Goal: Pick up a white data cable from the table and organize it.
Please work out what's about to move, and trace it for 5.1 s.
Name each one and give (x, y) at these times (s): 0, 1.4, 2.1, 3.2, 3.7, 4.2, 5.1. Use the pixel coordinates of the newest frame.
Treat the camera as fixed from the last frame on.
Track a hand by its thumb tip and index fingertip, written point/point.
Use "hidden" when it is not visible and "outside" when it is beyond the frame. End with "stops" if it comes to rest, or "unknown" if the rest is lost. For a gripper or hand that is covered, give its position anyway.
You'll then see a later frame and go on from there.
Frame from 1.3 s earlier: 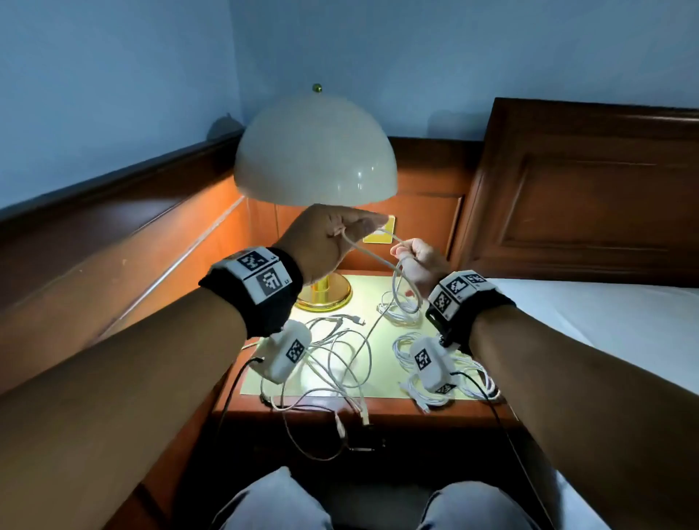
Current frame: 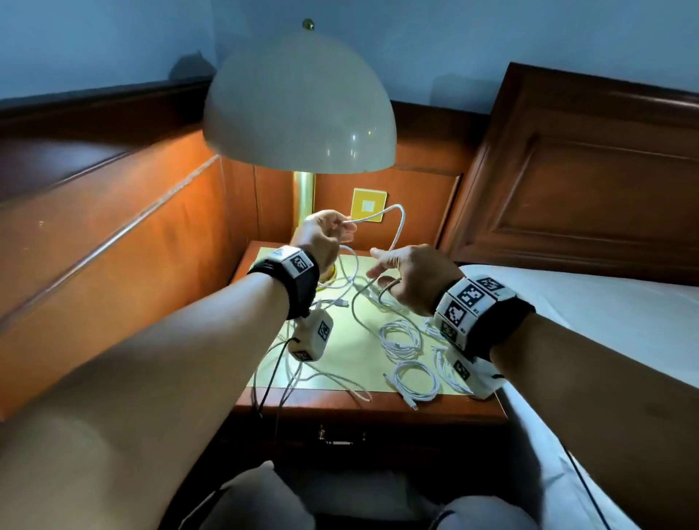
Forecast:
white data cable: (384, 243) (358, 239) (408, 318) (422, 427) (388, 514) (383, 514) (386, 522)
left hand: (338, 228)/(351, 228) (308, 290)/(305, 283) (346, 325)/(338, 307) (308, 444)/(318, 453) (378, 498)/(380, 496) (357, 474)/(353, 469) (362, 477)/(370, 477)
right hand: (379, 282)/(366, 276) (358, 210)/(352, 209) (432, 276)/(413, 279) (547, 411)/(546, 405) (409, 506)/(401, 529) (415, 487)/(399, 498) (416, 521)/(406, 518)

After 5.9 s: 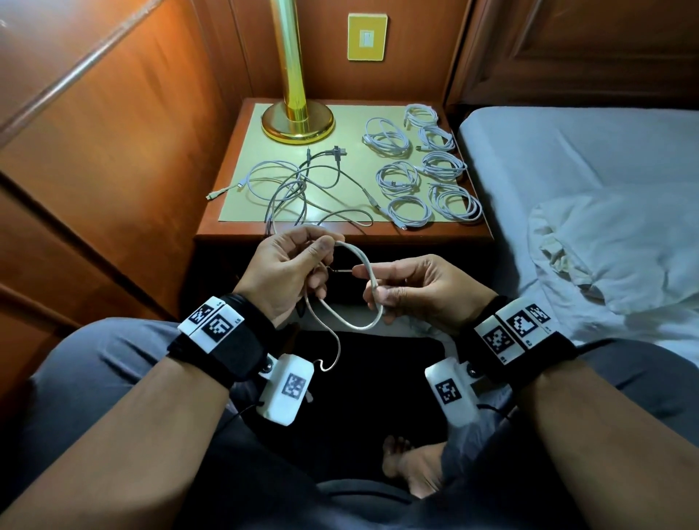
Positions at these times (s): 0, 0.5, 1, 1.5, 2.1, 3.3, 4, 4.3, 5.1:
white data cable: (349, 286) (348, 273) (359, 310) (418, 211) (373, 298) (382, 317) (384, 295) (375, 290) (375, 294)
left hand: (330, 239)/(338, 241) (323, 236)/(324, 238) (358, 269)/(358, 268) (289, 235)/(299, 233) (354, 264)/(344, 265) (379, 298)/(363, 295) (341, 266)/(352, 259) (356, 274)/(360, 274) (361, 287)/(363, 276)
right hand: (376, 294)/(359, 275) (393, 283)/(388, 282) (374, 273)/(366, 292) (487, 194)/(478, 205) (384, 254)/(385, 282) (378, 273)/(386, 289) (399, 255)/(406, 274) (391, 254)/(393, 276) (382, 263)/(381, 278)

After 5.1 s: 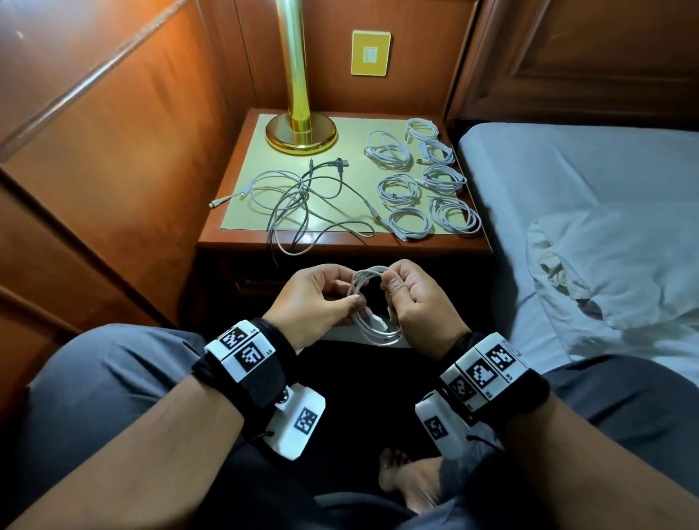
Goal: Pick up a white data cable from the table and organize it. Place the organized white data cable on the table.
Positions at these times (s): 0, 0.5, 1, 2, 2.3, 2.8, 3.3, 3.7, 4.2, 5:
white data cable: (376, 305) (374, 299) (378, 296) (367, 289) (367, 286) (401, 166) (393, 149) (391, 152) (404, 141) (424, 105)
left hand: (362, 298)/(364, 287) (364, 291)/(369, 271) (336, 291)/(365, 293) (346, 268)/(355, 271) (350, 263)/(354, 264) (351, 204)/(348, 188) (345, 206)/(353, 180) (339, 198)/(341, 187) (338, 192)/(344, 176) (317, 175)/(315, 169)
right hand: (383, 274)/(382, 290) (387, 266)/(386, 282) (392, 268)/(391, 281) (391, 272)/(387, 277) (393, 269)/(395, 278) (428, 159)/(425, 166) (411, 150)/(409, 159) (407, 150)/(404, 157) (423, 140)/(417, 147) (447, 98)/(440, 111)

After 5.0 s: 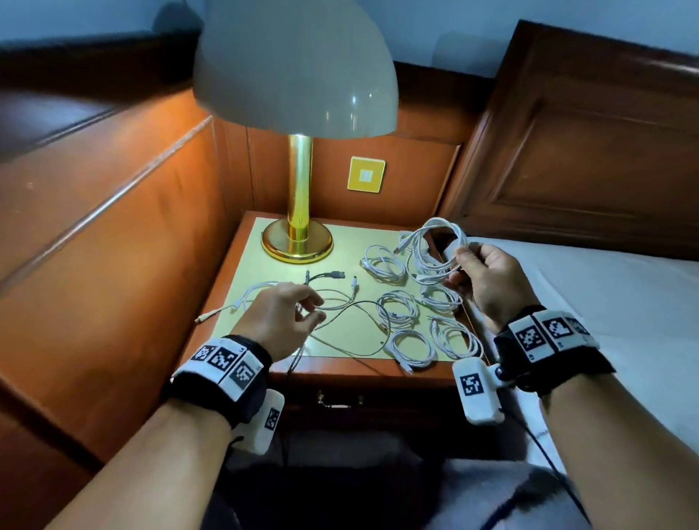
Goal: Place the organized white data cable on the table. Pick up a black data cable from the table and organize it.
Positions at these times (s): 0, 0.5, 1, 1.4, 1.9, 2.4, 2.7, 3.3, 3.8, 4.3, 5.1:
white data cable: (435, 249) (400, 220) (378, 235) (378, 241) stops
tangled white cables: (273, 295) (273, 295) (273, 295) (273, 295) (273, 295) (273, 295) (279, 310) (273, 286) (306, 298) (316, 266) (325, 267)
left hand: (325, 309)/(322, 301) (317, 259)/(309, 261) (310, 255)/(304, 259) (314, 260)/(308, 264) (323, 339)/(314, 314) (265, 371)/(254, 350) (277, 339)/(277, 347) (247, 281)/(264, 281) (269, 298)/(267, 276) (247, 279)/(257, 282) (273, 308)/(278, 301)
right hand: (457, 245)/(449, 256) (410, 213)/(409, 218) (391, 230)/(392, 236) (398, 227)/(402, 231) (379, 268)/(389, 278) (313, 359)/(325, 360) (302, 329)/(316, 328) (279, 333)/(295, 296) (320, 274)/(311, 291) (348, 259)/(335, 278) (371, 250)/(355, 259)

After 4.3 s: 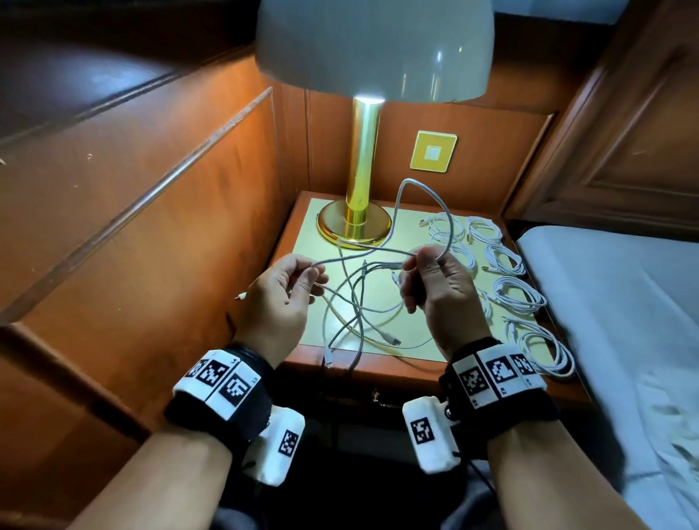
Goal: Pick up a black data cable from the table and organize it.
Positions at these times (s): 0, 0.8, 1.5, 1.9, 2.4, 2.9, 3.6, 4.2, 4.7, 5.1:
black data cable: (357, 311) (357, 311) (357, 311) (357, 311) (357, 311) (357, 311) (361, 321) (363, 326) (424, 276) (412, 335)
tangled white cables: (377, 254) (387, 255) (377, 259) (379, 266) (454, 231) (408, 249) (318, 250) (284, 242) (334, 286) (341, 298)
left hand: (309, 267)/(319, 270) (334, 300)/(340, 292) (331, 276)/(339, 269) (359, 309)/(370, 287) (364, 320)/(353, 277) (330, 273)/(341, 269) (274, 259)/(291, 248) (243, 265)/(256, 245) (322, 308)/(297, 328) (344, 319)/(350, 317)
right hand: (425, 249)/(408, 271) (457, 239)/(435, 250) (396, 261)/(388, 258) (402, 260)/(400, 258) (499, 216)/(495, 210) (447, 242)/(451, 228) (352, 354)/(348, 324) (364, 313)/(362, 307) (453, 246)/(444, 237) (432, 321)/(434, 306)

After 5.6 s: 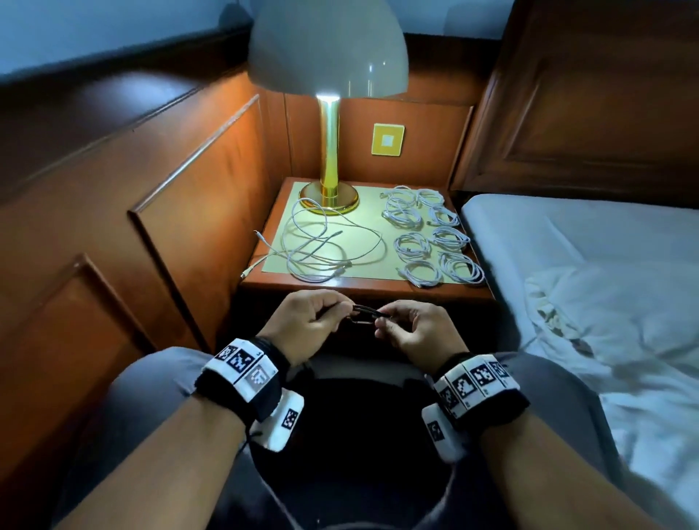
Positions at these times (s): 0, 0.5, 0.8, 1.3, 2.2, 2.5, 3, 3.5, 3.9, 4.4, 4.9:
black data cable: (364, 314) (385, 314) (403, 296) (402, 328) (385, 347) (389, 351) (390, 349) (441, 304) (406, 342) stops
left hand: (347, 304)/(354, 310) (344, 302)/(349, 307) (340, 302)/(347, 305) (377, 352)/(381, 354) (370, 321)/(378, 314) (377, 323)/(384, 327) (380, 327)/(388, 323) (327, 304)/(339, 300) (392, 353)/(400, 350) (392, 336)/(398, 331) (357, 318)/(368, 314)
right hand: (379, 324)/(376, 320) (413, 329)/(415, 351) (487, 297)/(496, 307) (409, 347)/(389, 336) (401, 358)/(387, 339) (399, 346)/(408, 345) (399, 346)/(398, 352) (478, 295)/(469, 303) (405, 339)/(408, 344) (419, 321)/(420, 341) (426, 315)/(424, 339)

